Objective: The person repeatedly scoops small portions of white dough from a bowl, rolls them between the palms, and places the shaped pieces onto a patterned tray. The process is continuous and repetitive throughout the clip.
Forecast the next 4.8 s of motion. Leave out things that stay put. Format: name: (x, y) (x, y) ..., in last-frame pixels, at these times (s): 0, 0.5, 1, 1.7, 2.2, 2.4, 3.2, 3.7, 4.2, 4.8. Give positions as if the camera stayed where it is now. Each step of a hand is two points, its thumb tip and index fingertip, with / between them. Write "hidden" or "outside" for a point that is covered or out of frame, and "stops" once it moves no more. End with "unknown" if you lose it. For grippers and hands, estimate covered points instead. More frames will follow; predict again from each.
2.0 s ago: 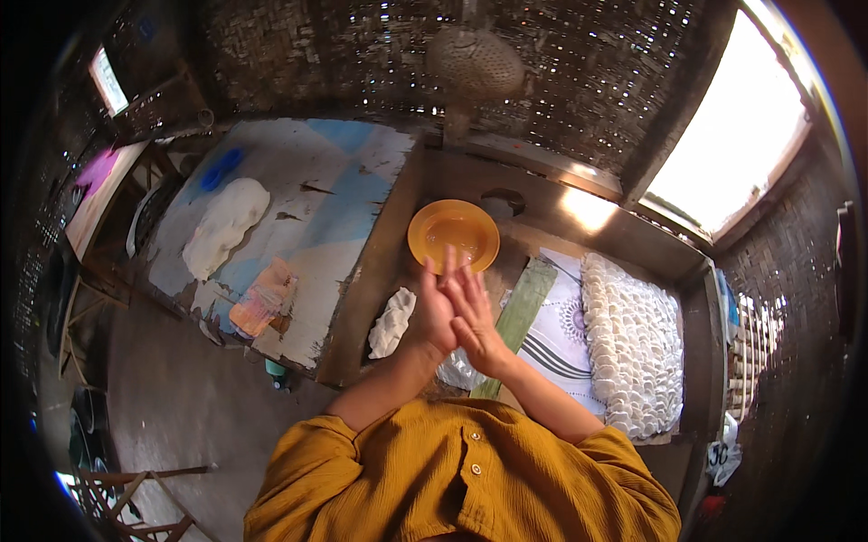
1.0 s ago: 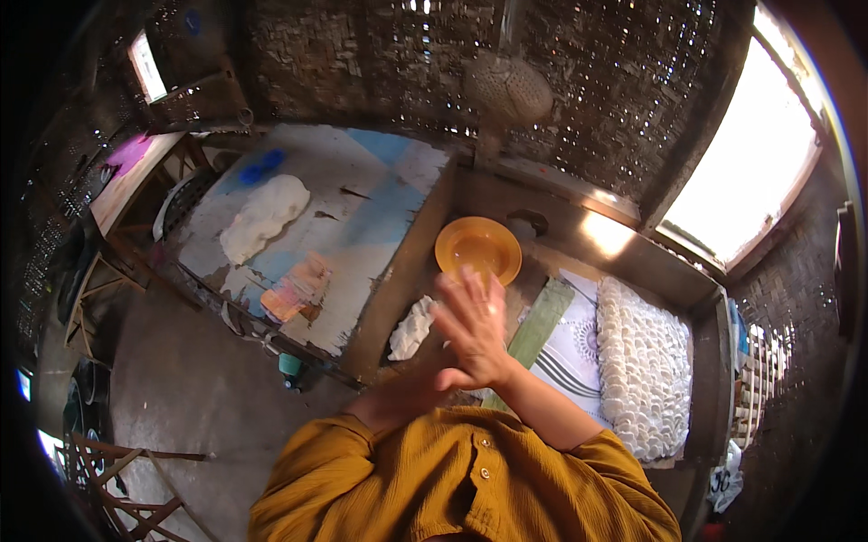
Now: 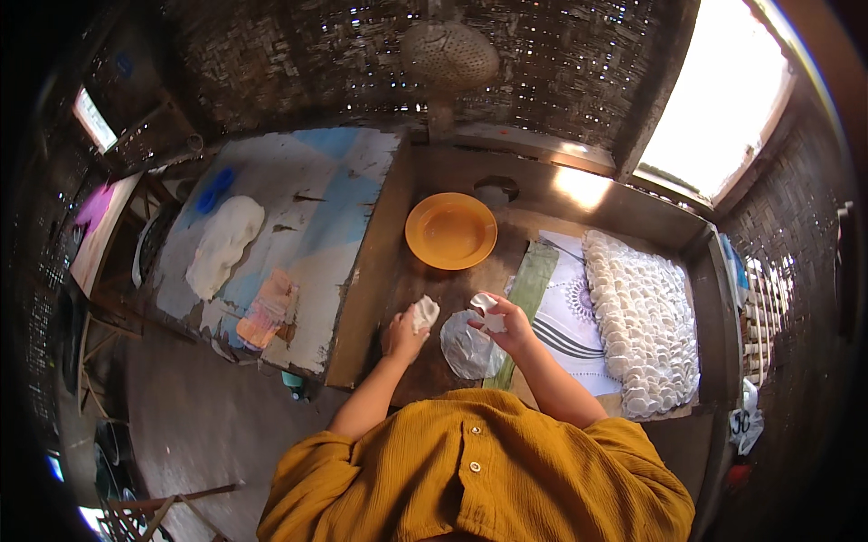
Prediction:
small elongated white dough lump: (422, 317) (447, 345) (439, 335) (406, 342) stops
white dough ball: (484, 304) (446, 331) (513, 280) (513, 284) (470, 320) (474, 305) (468, 314) (474, 316) (469, 327) hidden
left hand: (428, 334)/(412, 305) (459, 334)/(446, 310) (447, 335)/(443, 319) (443, 285)/(437, 245) (415, 315)/(401, 214) (427, 302)/(468, 214) (427, 298)/(455, 207) (426, 280)/(457, 214) (455, 281)/(487, 222) (400, 249)/(425, 198)
right hand: (490, 307)/(480, 289) (445, 315)/(456, 312) (532, 262)/(516, 265) (552, 260)/(506, 272) (463, 359)/(454, 252) (463, 319)/(488, 203) (451, 365)/(476, 197) (469, 297)/(504, 168) (464, 302)/(498, 179) (453, 356)/(441, 243)

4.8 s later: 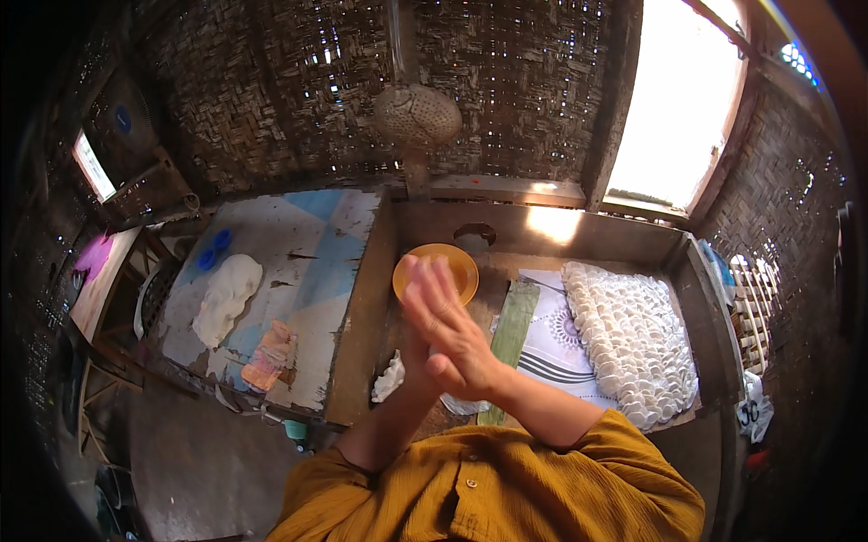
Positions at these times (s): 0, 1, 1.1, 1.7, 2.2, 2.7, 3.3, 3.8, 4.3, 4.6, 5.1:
round translucent plastic sheet: (464, 404) (464, 404) (464, 404) (464, 404) (464, 404) (458, 375) (468, 381) (484, 375) (517, 337) (491, 372) (494, 367)
white dough ball: hidden hidden hidden (444, 370) (484, 372) (526, 376) (519, 357) (495, 358) (525, 347) (498, 372) (501, 385)
left hand: (380, 294)/(400, 250) (467, 311)/(497, 298) (472, 309)/(498, 297) (436, 311)/(473, 307) (450, 348)/(426, 348) (462, 364)/(451, 355) (453, 380)/(435, 365) (469, 356)/(462, 350) (463, 391)/(471, 374) (475, 428)/(489, 426) (470, 440)/(482, 435)
right hand: (428, 376)/(410, 284) (429, 473)/(386, 408) (432, 473)/(391, 398) (513, 290)/(485, 289) (477, 376)/(483, 360) (518, 377)/(527, 370) (512, 360)/(521, 354) (493, 364)/(497, 347) (522, 347)/(516, 338) (495, 385)/(509, 368) (495, 402)/(516, 375)

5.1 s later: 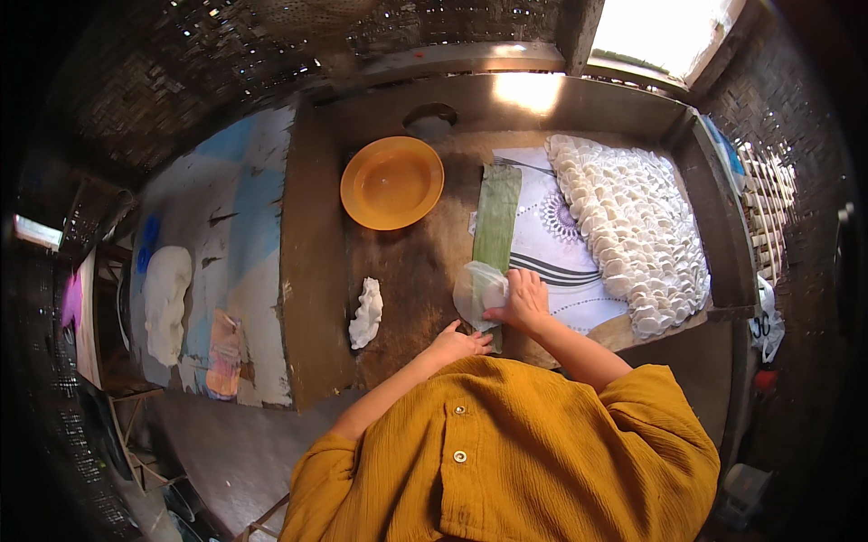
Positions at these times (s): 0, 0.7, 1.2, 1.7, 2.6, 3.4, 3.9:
round translucent plastic sheet: (480, 294) (482, 209) (483, 250) (493, 221) (506, 281) (453, 361) (453, 361)
white dough ball: (494, 294) (497, 220) (497, 253) (504, 253) (518, 253) hidden hidden
left hand: (471, 358)/(483, 348) (476, 345)/(486, 332) (470, 353)/(487, 348) (463, 367)/(476, 358) (492, 306)/(470, 280) (514, 300)/(490, 234) (418, 257)/(411, 239)
right hand: (490, 314)/(509, 280) (489, 232)/(512, 205) (489, 266)/(510, 238) (489, 232)/(506, 206) (506, 246)/(529, 231) (486, 285)/(491, 273) (454, 333)/(447, 272)

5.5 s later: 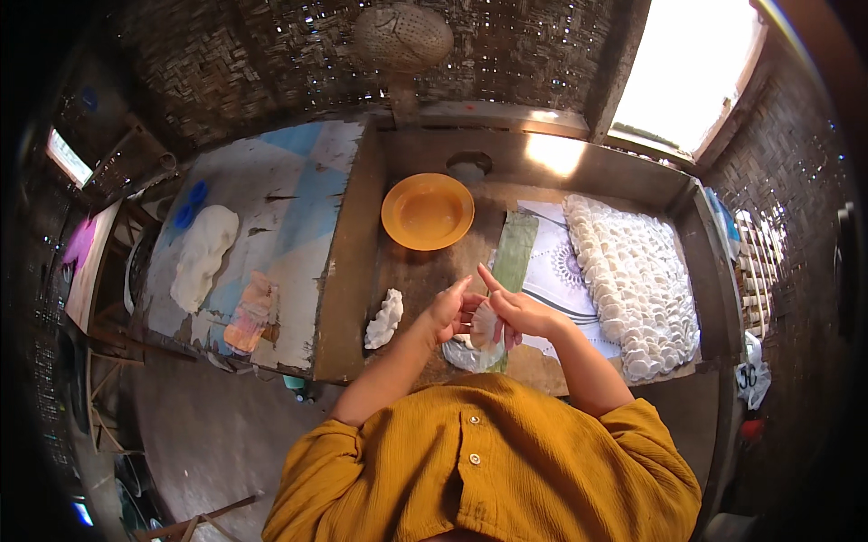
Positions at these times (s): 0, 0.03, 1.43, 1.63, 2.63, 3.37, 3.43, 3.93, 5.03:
round translucent plastic sheet: (469, 351) (469, 351) (469, 351) (469, 351) (469, 351) (469, 351) (469, 351) (474, 325) (503, 294)
white dough ball: (464, 340) (464, 340) (464, 340) (464, 340) (464, 340) (464, 340) (464, 340) (451, 307) (518, 291)
pleated white dough rosette: (486, 325) (485, 324) (486, 286) (489, 298) (486, 291) (559, 291) stops
left hand: (466, 273)/(489, 301) (466, 275)/(487, 301) (437, 260)/(469, 273) (442, 261)/(474, 281) (449, 258)/(472, 267) (417, 286)/(430, 287) (418, 296)/(428, 296) (456, 346)/(435, 332) (466, 339)/(472, 326)
right hand: (488, 289)/(485, 267) (485, 294)/(486, 268) (503, 272)/(498, 271) (500, 280)/(492, 278) (495, 282)/(495, 252) (576, 294)/(580, 277) (575, 297)/(578, 279) (446, 319)/(458, 305) (509, 312)/(513, 305)

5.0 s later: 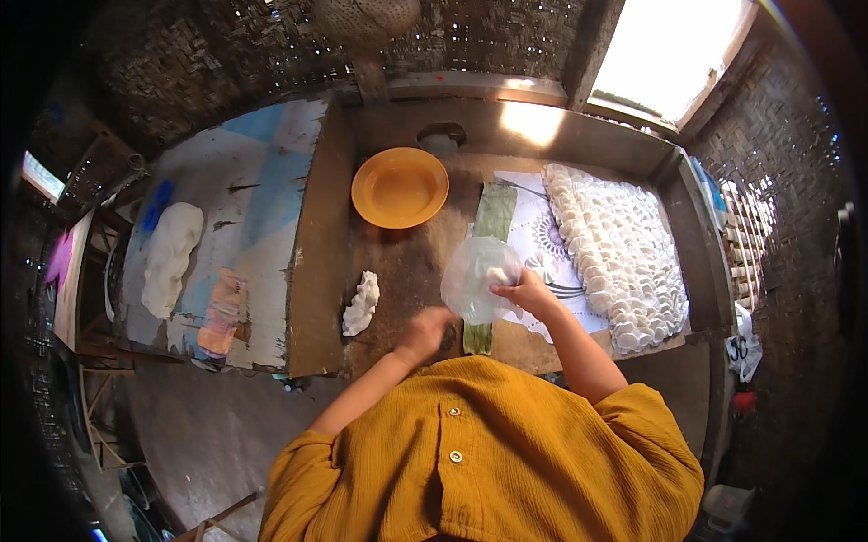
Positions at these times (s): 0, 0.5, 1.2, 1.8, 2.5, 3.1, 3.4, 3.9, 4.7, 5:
round translucent plastic sheet: (481, 279) (468, 307) (480, 238) (481, 212) (440, 316) stops
white dough ball: (498, 278) (479, 304) (491, 230) hidden hidden hidden hidden hidden hidden hidden
left hand: (448, 323)/(453, 309) (458, 356)/(478, 353) (462, 349)/(464, 345) (469, 346)/(478, 323) (480, 304)/(466, 245) (443, 284)/(444, 265) (442, 282)/(441, 262) (447, 282)/(443, 269) (452, 291)/(434, 266) (446, 291)/(429, 267)
right hand: (491, 293)/(494, 285) (477, 319)/(490, 296) (483, 248)/(503, 227) (477, 208)/(499, 203) (475, 275)/(475, 280) (473, 285)/(460, 297) (470, 294)/(461, 291) (491, 268)/(442, 284) (467, 282)/(458, 285) (463, 291)/(461, 288)

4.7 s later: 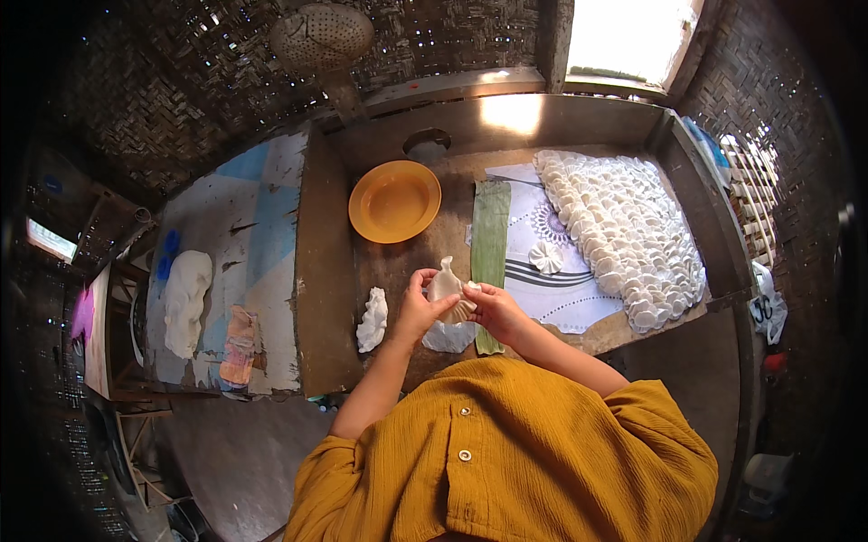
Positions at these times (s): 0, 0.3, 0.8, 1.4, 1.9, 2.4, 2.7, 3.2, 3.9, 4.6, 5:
pleated white dough rosette: (452, 291) (453, 292) (472, 284) (459, 295) (455, 295) (457, 299) (459, 297) (456, 299) (468, 282) (554, 255) (552, 253)
left hand: (456, 296)/(436, 273) (452, 296)/(432, 275) (441, 287)/(467, 303) (457, 297)/(448, 283) (462, 303)/(450, 285) (463, 306)/(454, 283) (464, 304)/(452, 282) (457, 304)/(453, 288) (420, 291)/(445, 280) unknown
right hand: (469, 285)/(461, 289) (467, 294)/(465, 292) (484, 276)/(476, 275) (473, 291)/(468, 297) (469, 298)/(463, 286) (470, 303)/(460, 273) (468, 300)/(460, 269) (469, 304)/(461, 268) (469, 308)/(468, 288) (557, 271)/(549, 256) (555, 264)/(550, 255)

